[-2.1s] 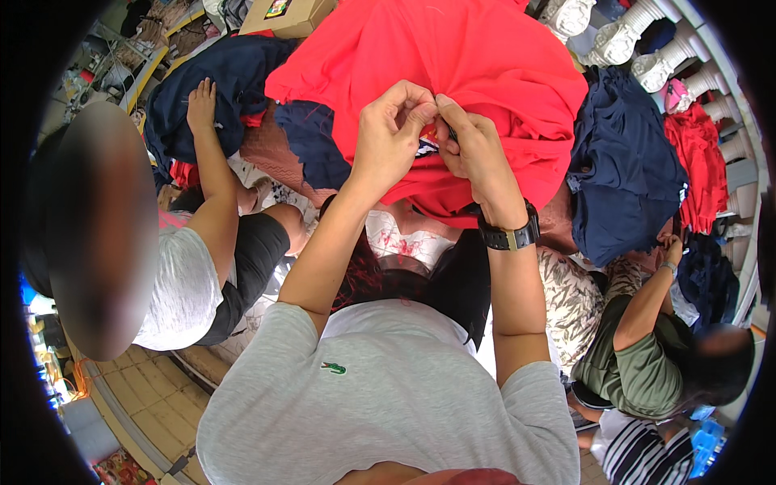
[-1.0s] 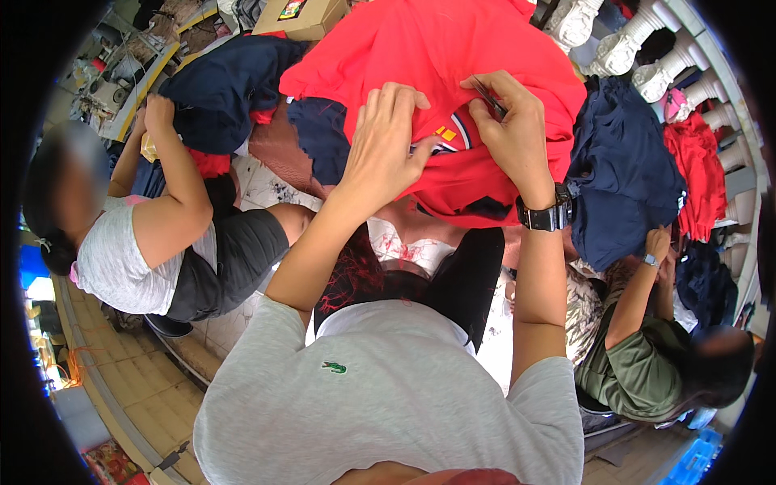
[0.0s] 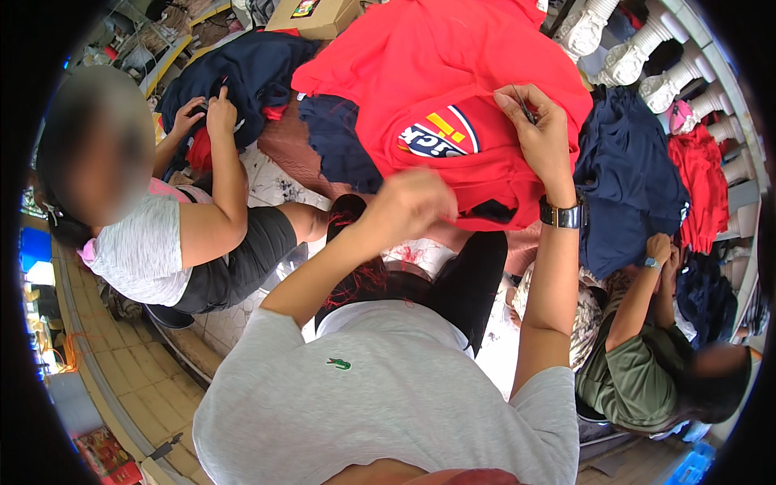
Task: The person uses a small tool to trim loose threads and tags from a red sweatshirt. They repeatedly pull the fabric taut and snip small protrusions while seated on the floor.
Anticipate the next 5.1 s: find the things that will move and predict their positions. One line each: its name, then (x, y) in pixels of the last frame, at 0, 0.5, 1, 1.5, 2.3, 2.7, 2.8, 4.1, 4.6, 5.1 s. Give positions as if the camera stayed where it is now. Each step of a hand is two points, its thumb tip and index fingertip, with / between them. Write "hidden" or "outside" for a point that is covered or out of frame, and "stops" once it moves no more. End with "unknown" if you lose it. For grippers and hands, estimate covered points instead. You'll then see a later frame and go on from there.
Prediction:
red sweatshirt with logo: (446, 97) (445, 98) (451, 89) (445, 90) (445, 91) (446, 91) (445, 92) (453, 93) (464, 98) (457, 105)
small black thread snips: (526, 109) (522, 111) (527, 84) (501, 76) (498, 94) (500, 96) (495, 101) (517, 107) (573, 212) (580, 212)
left hand: (436, 215)/(446, 213) (398, 162)/(404, 164) (439, 80)/(440, 75) (464, 72)/(453, 61) (452, 67)/(450, 68) (458, 79)/(457, 75) (458, 77)/(457, 75) (403, 75)/(396, 70) (340, 18)/outside (469, 110)/(469, 106)
right hand: (501, 99)/(500, 94) (495, 101)/(494, 97) (499, 78)/(500, 81) (479, 69)/(485, 76) (475, 80)/(479, 85) (481, 83)/(488, 84) (480, 88)/(487, 86) (501, 105)/(507, 93) (552, 185)/(562, 182) (567, 188)/(566, 187)

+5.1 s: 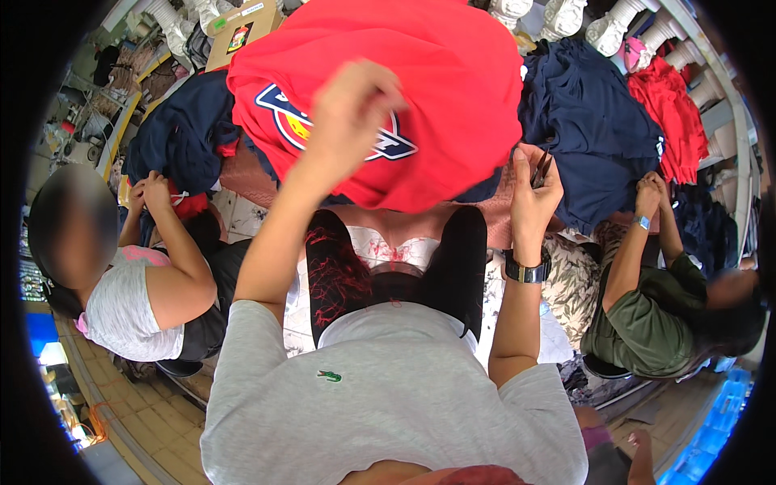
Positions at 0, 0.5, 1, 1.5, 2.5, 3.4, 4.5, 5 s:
small black thread snips: (541, 171) (515, 158) (502, 144) (509, 144) (516, 104) (520, 110) (527, 145) (515, 115)
left hand: (393, 98)/(391, 95) (381, 115)/(364, 105) (450, 125)/(449, 104) (458, 125)/(467, 102) (485, 95)/(474, 91) (473, 63)/(473, 70) (455, 210)/(450, 199) (479, 107)/(480, 84)
right hand: (520, 150)/(520, 148) (493, 145)/(496, 131) (473, 129)/(486, 123) (488, 126)/(492, 130) (496, 91)/(493, 83) (501, 97)/(506, 91) (525, 115)/(517, 124) (497, 106)/(494, 97)

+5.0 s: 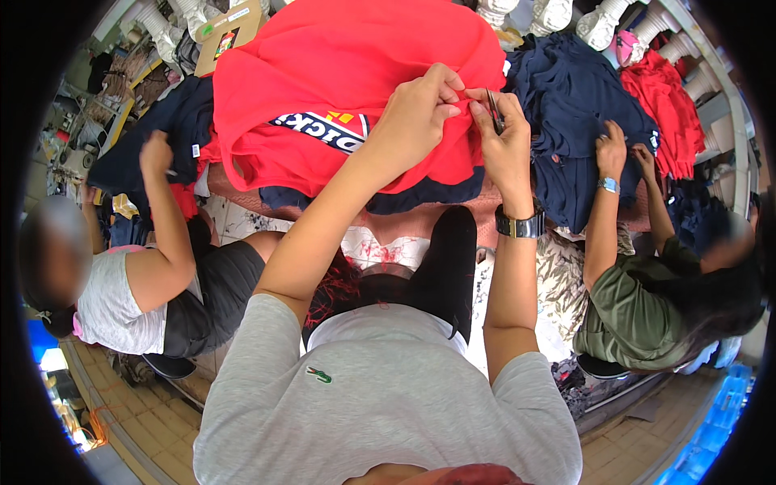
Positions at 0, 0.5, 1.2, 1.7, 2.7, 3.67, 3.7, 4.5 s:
small black thread snips: (495, 114) (493, 106) (508, 108) (490, 150) (489, 115) (498, 157) (488, 161) (467, 160)
left hand: (455, 107)/(455, 83) (454, 82)/(448, 86) (456, 83)/(449, 92) (454, 81)/(448, 82) (461, 84)/(455, 93) (425, 119)/(420, 109) (429, 125)/(426, 112) (421, 134)/(431, 110)
right hand: (475, 106)/(472, 96) (475, 97)/(474, 91) (485, 92)/(480, 108) (504, 112)/(471, 135) (480, 108)/(489, 109) (465, 142)/(480, 132) (454, 146)/(468, 133) (445, 139)/(451, 140)

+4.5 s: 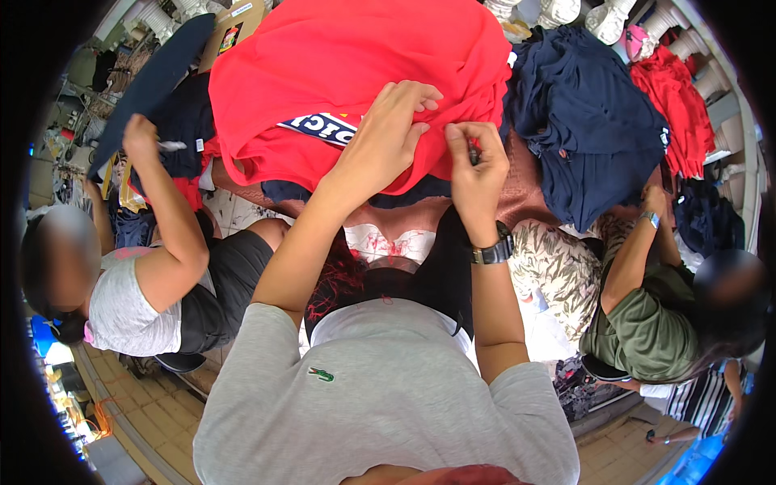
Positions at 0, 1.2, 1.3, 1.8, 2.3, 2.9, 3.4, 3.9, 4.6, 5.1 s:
red sweatshirt with logo: (360, 91) (354, 79) (359, 78) (356, 79) (353, 77) (353, 77) (343, 78) (337, 77) stops
small black thread snips: (473, 152) (475, 75) (463, 72) (463, 57) (471, 62) (421, 79) (423, 91) (430, 98) (391, 119) (398, 119)
left hand: (425, 124)/(435, 99) (408, 80)/(397, 62) (413, 79)/(397, 57) (402, 89)/(378, 47) (403, 74)/(397, 49) (389, 65)/(384, 60) (363, 63)/(364, 66) (384, 80)/(379, 71) (369, 82)/(370, 89) (360, 94)/(356, 89)
right hand: (450, 130)/(456, 131) (446, 64)/(449, 53) (439, 64)/(440, 51) (437, 62)/(439, 51) (447, 67)/(445, 59) (411, 78)/(411, 69) (397, 81)/(396, 64) (405, 92)/(399, 76) (397, 90)/(377, 130) (399, 90)/(393, 134)

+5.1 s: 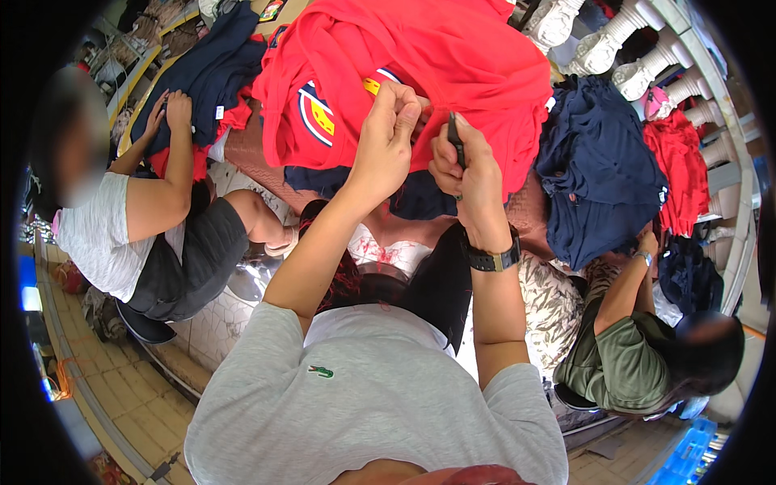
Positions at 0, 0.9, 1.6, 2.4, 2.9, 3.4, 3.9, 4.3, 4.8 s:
small black thread snips: (456, 141) (455, 117) (439, 119) (470, 145) (453, 147) (450, 161) (472, 139) (448, 122) (468, 141)
left hand: (423, 105)/(419, 99) (424, 90)/(426, 98) (422, 96)/(424, 102) (424, 107)/(420, 105) (432, 110)/(432, 119) (439, 117)/(433, 127) (420, 111)/(421, 116) (421, 103)/(424, 112) (432, 107)/(424, 103)
right hand: (464, 113)/(448, 153) (447, 115)/(456, 112) (440, 121)/(446, 117) (438, 143)/(455, 134) (439, 139)/(449, 129) (428, 146)/(436, 142) (453, 133)/(469, 124) (444, 124)/(453, 127) (468, 127)/(459, 139)

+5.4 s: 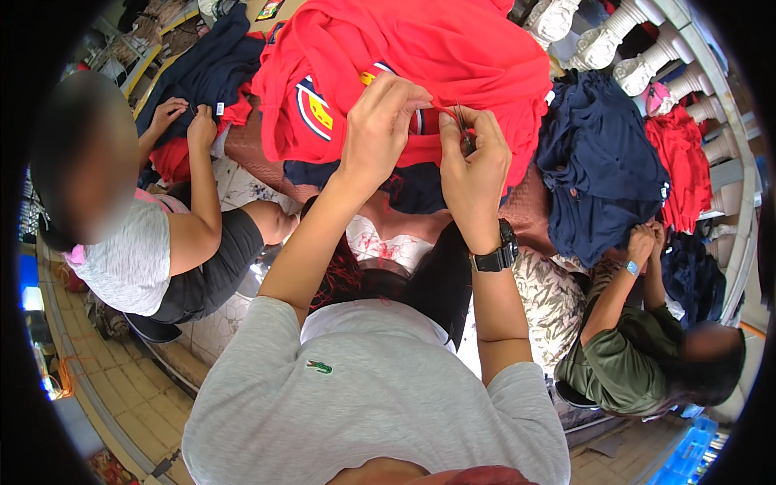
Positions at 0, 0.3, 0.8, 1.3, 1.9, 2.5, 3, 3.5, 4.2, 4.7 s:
small black thread snips: (464, 132) (477, 130) (451, 142) (449, 141) (476, 159) (510, 138) (503, 140) (494, 129) (536, 139) (567, 138)
left hand: (412, 100)/(423, 94) (426, 103)/(426, 102) (427, 102)/(426, 103) (428, 106)/(426, 107) (394, 208)/(397, 197) (477, 77)/(474, 63) (466, 108)/(464, 109) (467, 102)/(468, 104) (440, 88)/(446, 95) (308, 52)/(288, 40)
right hand: (447, 122)/(453, 115) (455, 122)/(452, 125) (460, 115)/(432, 153) (444, 105)/(435, 138) (426, 139)/(469, 131) (487, 120)/(479, 112) (483, 124)/(487, 115) (493, 132)/(503, 128) (514, 124)/(528, 123) (548, 116)/(559, 116)

